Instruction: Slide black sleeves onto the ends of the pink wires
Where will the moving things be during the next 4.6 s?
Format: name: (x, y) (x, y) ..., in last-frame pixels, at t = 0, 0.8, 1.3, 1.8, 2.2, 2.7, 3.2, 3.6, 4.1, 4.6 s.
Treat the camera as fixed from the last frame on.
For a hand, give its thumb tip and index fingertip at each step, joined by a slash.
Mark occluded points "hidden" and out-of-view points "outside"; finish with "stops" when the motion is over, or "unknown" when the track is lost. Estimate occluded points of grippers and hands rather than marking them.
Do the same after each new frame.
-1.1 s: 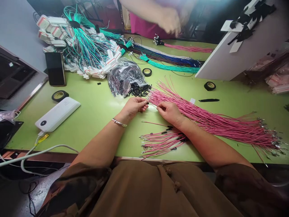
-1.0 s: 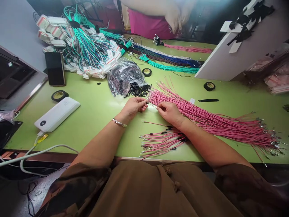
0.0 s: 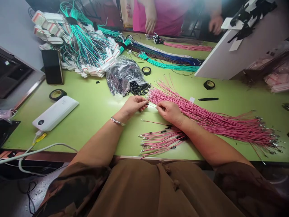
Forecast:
pink wire: (154, 105) (154, 108) (154, 111) (154, 111) (161, 126) (154, 124) stops
black sleeve: (147, 104) (149, 107) (154, 111) (154, 111) (169, 126) stops
black sleeve: hidden hidden hidden hidden hidden hidden hidden (144, 99) (144, 100) (148, 108)
left hand: (149, 102)/(148, 104) (151, 107)/(151, 106) (157, 112)/(153, 112) (156, 107)/(155, 106) (152, 123)/(154, 125) (136, 95)/(140, 94) (135, 96)/(137, 97) (144, 97)/(143, 97) (144, 99)/(142, 98) (149, 111)/(149, 109)
right hand: (158, 107)/(157, 109) (157, 108)/(156, 110) (156, 111)/(155, 113) (153, 114)/(154, 115) (174, 122)/(179, 124) (157, 107)/(158, 107) (157, 106)/(158, 108) (158, 107)/(157, 109) (157, 109)/(157, 111) (156, 111)/(155, 113)

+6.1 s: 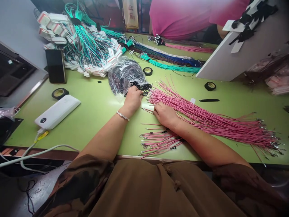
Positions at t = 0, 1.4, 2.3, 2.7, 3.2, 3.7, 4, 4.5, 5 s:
pink wire: (149, 111) (159, 105) (157, 105) (155, 104) (155, 104) (156, 104) (155, 105) stops
black sleeve: hidden (147, 93) (151, 101) (148, 99) (146, 99) (148, 99) (148, 101) (147, 103) (149, 105)
left hand: (142, 96)/(144, 95) (143, 95)/(147, 96) (153, 103)/(153, 102) (148, 100)/(147, 97) (146, 98)/(145, 97) (149, 99)/(147, 99) (148, 101)/(147, 100) (149, 105)/(147, 103) (152, 105)/(149, 106)
right hand: (154, 111)/(155, 111) (161, 105)/(165, 106) (160, 106)/(162, 106) (159, 107)/(161, 109) (159, 106)/(161, 109) (160, 107)/(162, 110) (160, 108)/(160, 110) stops

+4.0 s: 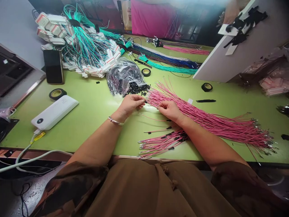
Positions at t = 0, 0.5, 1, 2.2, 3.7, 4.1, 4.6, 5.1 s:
pink wire: (154, 105) (153, 106) (153, 107) (154, 110) (154, 123) stops
black sleeve: (146, 101) (146, 104) (147, 105) (154, 111) hidden hidden hidden hidden
black sleeve: hidden hidden hidden hidden hidden (139, 95) (146, 102) (148, 104)
left hand: (147, 101)/(145, 101) (147, 105)/(145, 103) (150, 106)/(147, 106) (155, 113)/(156, 112) (134, 98)/(137, 99) (137, 98)/(141, 98) (148, 102)/(147, 102) (150, 103)/(148, 103)
right hand: (158, 108)/(158, 111) (157, 108)/(158, 110) (156, 107)/(158, 110) (155, 110)/(158, 115) (155, 111)/(155, 115) (157, 111)/(154, 111) (157, 113)/(156, 116) (158, 114)/(156, 116)

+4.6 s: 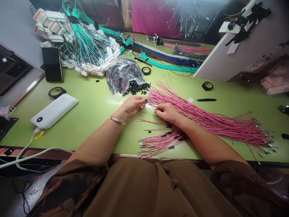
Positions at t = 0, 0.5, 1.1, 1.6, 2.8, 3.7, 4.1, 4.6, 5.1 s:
pink wire: (152, 106) (153, 106) (154, 110) (158, 124) hidden hidden hidden hidden hidden
black sleeve: (146, 101) (148, 103) (154, 110) (169, 124) hidden hidden hidden hidden hidden
black sleeve: hidden hidden hidden hidden (136, 92) (145, 98) (146, 103) (157, 111) hidden
left hand: (148, 100)/(147, 101) (150, 102)/(148, 102) (157, 109)/(153, 113) (149, 121)/(148, 122) (135, 95)/(135, 93) (146, 99)/(144, 98) (149, 104)/(147, 103) (156, 114)/(154, 112) (150, 116)/(152, 118)
right hand: (157, 112)/(156, 115) (158, 112)/(156, 115) (152, 114)/(154, 114) (172, 120)/(178, 121) (155, 109)/(156, 110) (158, 105)/(159, 108) (157, 106)/(158, 109) (157, 105)/(158, 111) (165, 120)/(163, 122)

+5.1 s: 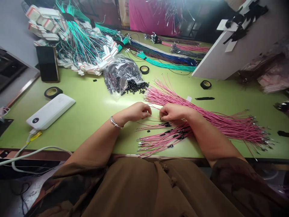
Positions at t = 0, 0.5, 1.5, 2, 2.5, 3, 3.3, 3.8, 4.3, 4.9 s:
pink wire: (155, 108) (148, 120) (148, 120) (148, 120) (148, 120) (148, 120) (148, 120) hidden hidden hidden
pink wire: hidden (152, 105) (152, 106) (151, 104) (152, 104) (152, 104) (152, 104) (154, 104) (154, 103) (154, 122)
black sleeve: hidden hidden (138, 94) (142, 98) (147, 102) (147, 102) (147, 104) hidden hidden (164, 124)
left hand: (149, 116)/(151, 117) (132, 94)/(135, 94) (136, 96)/(140, 99) (141, 99)/(142, 97) (148, 102)/(147, 100) (148, 102)/(147, 100) (150, 104)/(148, 103) unknown
right hand: (164, 120)/(162, 121) (155, 110)/(154, 109) (157, 109)/(157, 109) (154, 107)/(156, 110) (155, 106)/(157, 110) (156, 106)/(157, 109) (156, 107)/(157, 110) (154, 106)/(157, 108) (154, 103)/(155, 107) (167, 123)/(167, 124)

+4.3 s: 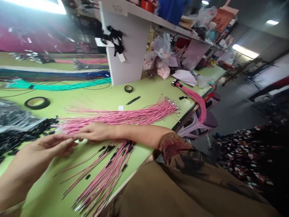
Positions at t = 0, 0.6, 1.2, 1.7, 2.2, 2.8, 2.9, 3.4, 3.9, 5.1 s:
pink wire: (76, 139) (90, 160) hidden hidden hidden hidden hidden hidden hidden hidden
pink wire: hidden hidden (87, 141) (76, 139) (74, 141) (81, 144) (83, 144) (85, 144) (97, 151) hidden
black sleeve: hidden hidden (15, 148) (65, 145) (65, 146) (79, 146) (82, 145) (86, 145) (107, 147) hidden
right hand: (75, 140)/(81, 142) (109, 148)/(110, 147) (94, 143)/(97, 144) (82, 139)/(82, 141) (82, 140)/(81, 142) (83, 145)/(88, 146) (84, 144)/(89, 144) (87, 149)/(88, 147) (108, 142)/(109, 143) (85, 139)/(89, 140)

